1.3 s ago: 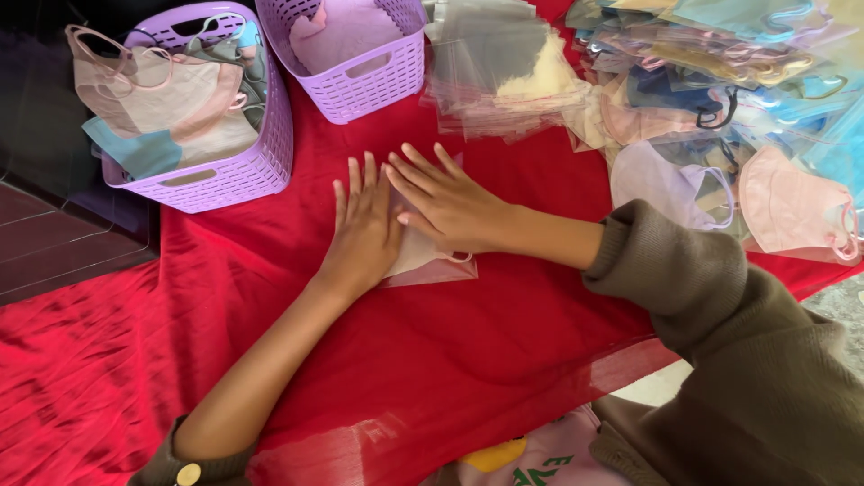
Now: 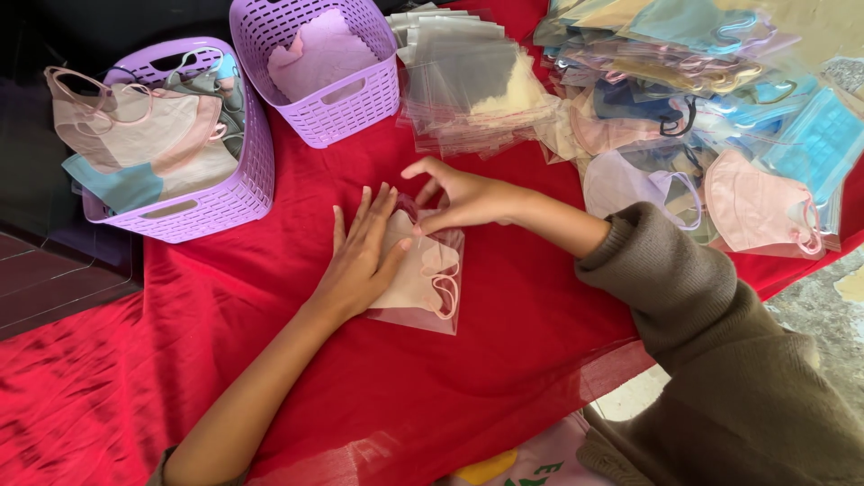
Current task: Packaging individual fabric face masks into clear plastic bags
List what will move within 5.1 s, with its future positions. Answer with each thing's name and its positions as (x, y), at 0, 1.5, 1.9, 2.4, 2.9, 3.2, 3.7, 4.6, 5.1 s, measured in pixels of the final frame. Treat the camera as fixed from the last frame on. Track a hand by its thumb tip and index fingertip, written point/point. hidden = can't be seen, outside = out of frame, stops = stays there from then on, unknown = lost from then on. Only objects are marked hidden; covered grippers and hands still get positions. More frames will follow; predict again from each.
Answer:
white fabric face mask: (155, 128) (155, 128) (155, 128) (155, 128) (166, 117) (154, 112) (210, 51) (407, 253) (411, 255)
left hand: (409, 243)/(396, 190) (405, 235)/(378, 184) (374, 223)/(364, 191) (239, 131)/(251, 132) (193, 142)/(160, 127) (151, 138)/(152, 127) (167, 10)/(158, 35) (375, 248)/(365, 232) (381, 232)/(391, 229)
right hand: (419, 233)/(407, 176) (488, 59)/(487, 47) (393, 250)/(376, 214) (398, 249)/(377, 213) (397, 248)/(375, 210) (398, 247)/(376, 210) (398, 246)/(376, 209) (493, 127)/(494, 133) (446, 144)/(446, 149)

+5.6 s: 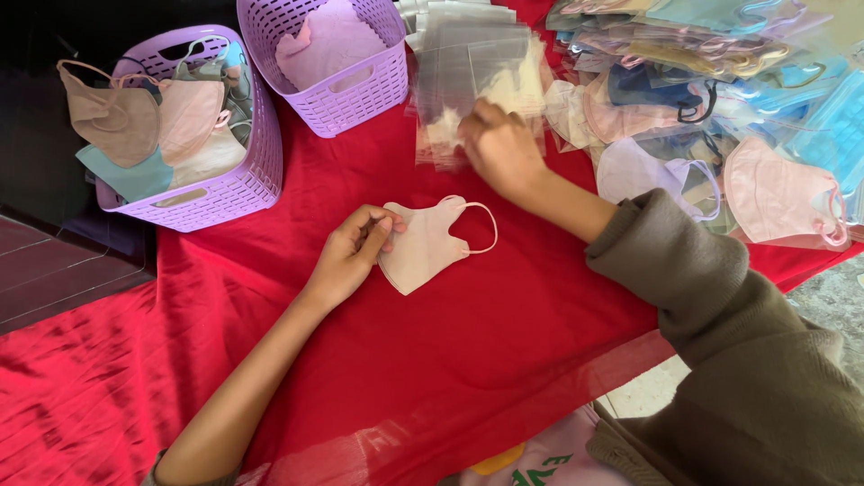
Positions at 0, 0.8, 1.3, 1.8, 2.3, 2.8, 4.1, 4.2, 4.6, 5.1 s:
white fabric face mask: (420, 246) (420, 246) (420, 246) (433, 244) (460, 142) (441, 80) (327, 152) (328, 133) (342, 127) (348, 122)
clear plastic bag: (483, 101) (338, 229) (393, 298) (388, 257) (396, 236) (408, 237) (419, 251) (419, 251) (412, 249) (411, 249)
left hand: (385, 223)/(399, 222) (249, 183)/(372, 218) (363, 242)/(394, 244) (362, 225)/(365, 216) (371, 225)/(372, 209) (384, 226)/(382, 205) (385, 227)/(382, 194) (383, 227)/(378, 193) (384, 225)/(377, 199) (384, 228)/(371, 204)
right hand: (467, 136)/(465, 135) (406, 246)/(417, 252) (420, 211)/(399, 197) (449, 233)/(452, 218) (476, 141)/(505, 130) (467, 93)/(457, 54) (355, 143)/(344, 114) (364, 136)/(351, 96) (375, 123)/(352, 100) (379, 117)/(368, 108)

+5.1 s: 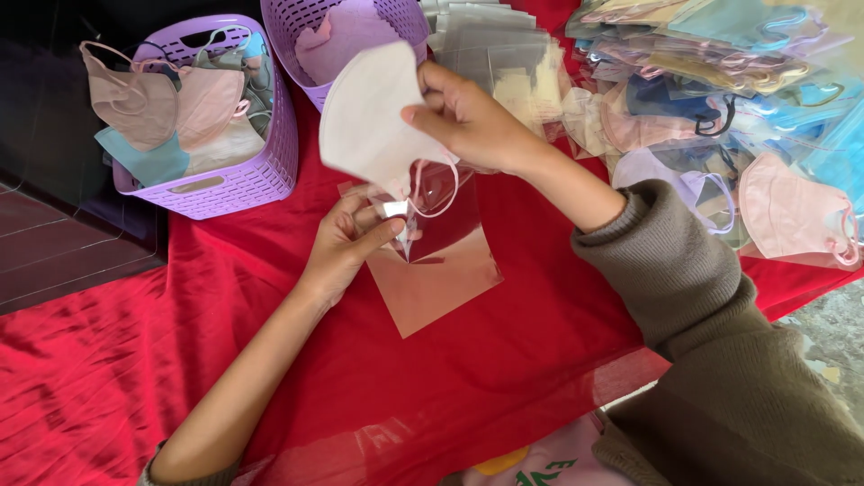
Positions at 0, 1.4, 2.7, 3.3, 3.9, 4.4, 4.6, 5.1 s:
white fabric face mask: (374, 119) (393, 136) (404, 166) (412, 208) (409, 249) (409, 264) (408, 257) (403, 256)
clear plastic bag: (424, 248) (408, 233) (406, 242) (416, 251) (418, 253) (419, 250) (419, 249) (411, 240)
left hand: (400, 226)/(388, 202) (381, 209)/(382, 180) (384, 211)/(383, 192) (401, 219)/(399, 199) (399, 218)/(398, 194) (406, 215)/(407, 186) (404, 214)/(404, 183) (387, 206)/(390, 177)
right hand: (404, 115)/(393, 106) (412, 153)/(395, 117) (418, 164)/(402, 153) (399, 174)/(395, 171) (388, 185)/(390, 187) (390, 205)/(388, 199) (390, 198)/(389, 194) (385, 193)/(385, 189)

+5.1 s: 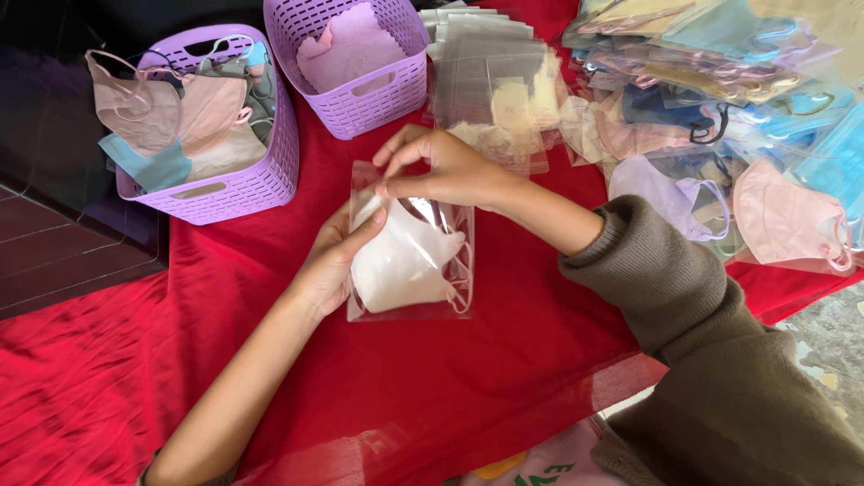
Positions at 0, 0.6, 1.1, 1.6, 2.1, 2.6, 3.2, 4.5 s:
white fabric face mask: (402, 259) (378, 228) (395, 225) (395, 225) (387, 209) outside hidden hidden
clear plastic bag: (410, 243) (383, 210) (395, 214) (395, 214) (387, 198) outside hidden hidden
left hand: (387, 209)/(389, 181) (342, 186)/(343, 160) (360, 204)/(334, 165) (402, 232)/(366, 193) (387, 220)/(349, 187) (387, 223)/(348, 183) (392, 222)/(355, 183) (236, 134)/(195, 117)
right hand: (385, 197)/(384, 193) (413, 171)/(403, 107) (392, 159)/(386, 113) (387, 211)/(377, 169) (409, 200)/(395, 152) (636, 14)/outside (584, 30)/(590, 8) (427, 243)/(402, 206)

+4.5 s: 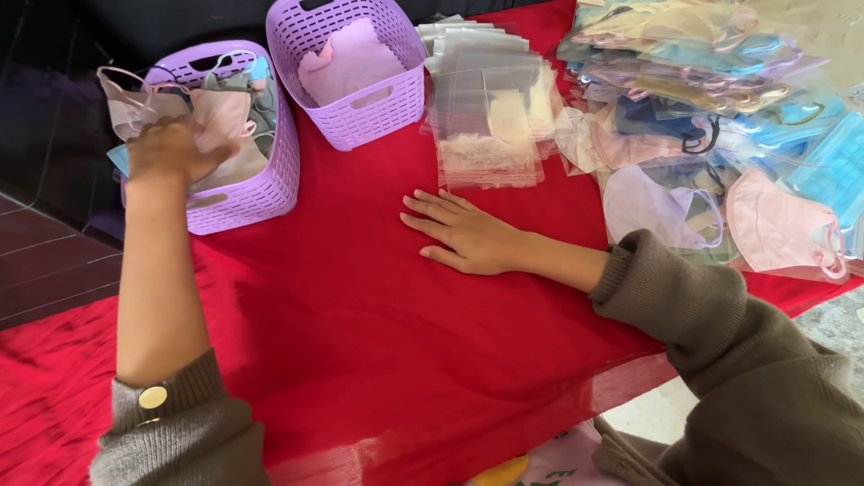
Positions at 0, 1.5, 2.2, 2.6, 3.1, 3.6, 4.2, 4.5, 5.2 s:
pink fabric face mask: (220, 117) (429, 259) (430, 269) (430, 269) (430, 269) (433, 261) (440, 84) (407, 78) (370, 132)
clear plastic bag: (486, 132) (489, 129) (401, 289) (411, 268) (433, 256) (390, 222) (402, 236) (404, 238) (408, 244)
left hand: (238, 147)/(198, 130) (359, 255)/(397, 253) (336, 182)/(428, 222) (305, 200)/(436, 221) (415, 236)/(435, 236) (360, 211)/(388, 200) (379, 227)/(395, 214) (383, 231)/(400, 216) (379, 235)/(404, 215)
right hand: (424, 253)/(399, 216) (488, 184)/(493, 181) (448, 268)/(462, 277) (460, 229)/(469, 234) (467, 191)/(440, 186) (419, 259)/(424, 237) (470, 86)/(456, 63) (454, 56)/(480, 84) (404, 132)/(393, 89)

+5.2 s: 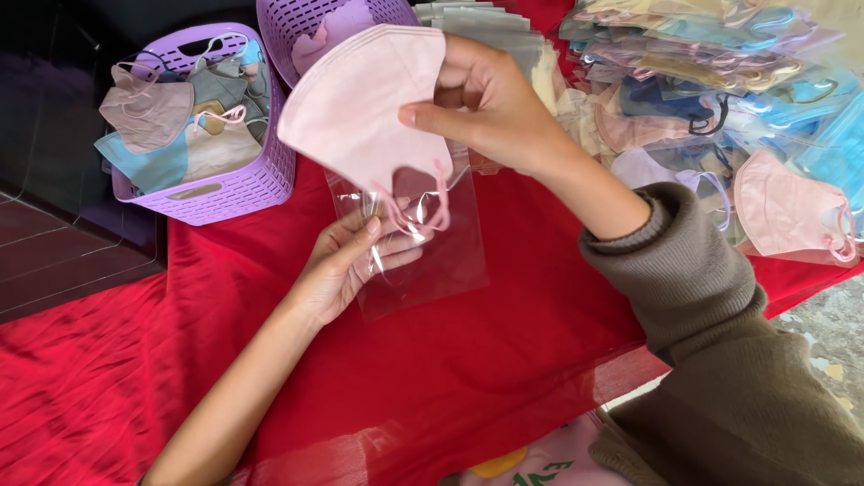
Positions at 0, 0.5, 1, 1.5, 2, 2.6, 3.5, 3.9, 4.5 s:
pink fabric face mask: (367, 111) (403, 146) (415, 189) (420, 228) (422, 231) (420, 257) (416, 272) (416, 279) (419, 267)
clear plastic bag: (409, 232) (411, 236) (420, 248) (425, 260) (429, 267) (423, 270) (424, 265) (422, 262) (417, 257)
left hand: (379, 224)/(405, 203) (376, 220)/(400, 212) (383, 229)/(392, 226) (399, 230)/(412, 238) (398, 234)/(412, 239) (401, 234)/(414, 236) (397, 222)/(410, 218) (392, 226)/(406, 225) (340, 196)/(317, 172)
right hand: (403, 114)/(391, 67) (436, 145)/(425, 106) (422, 153)/(404, 129) (412, 179)/(393, 155) (406, 185)/(391, 167) (401, 198)/(387, 185) (393, 207)/(383, 197) (395, 214)/(383, 202) (388, 154)/(375, 129)

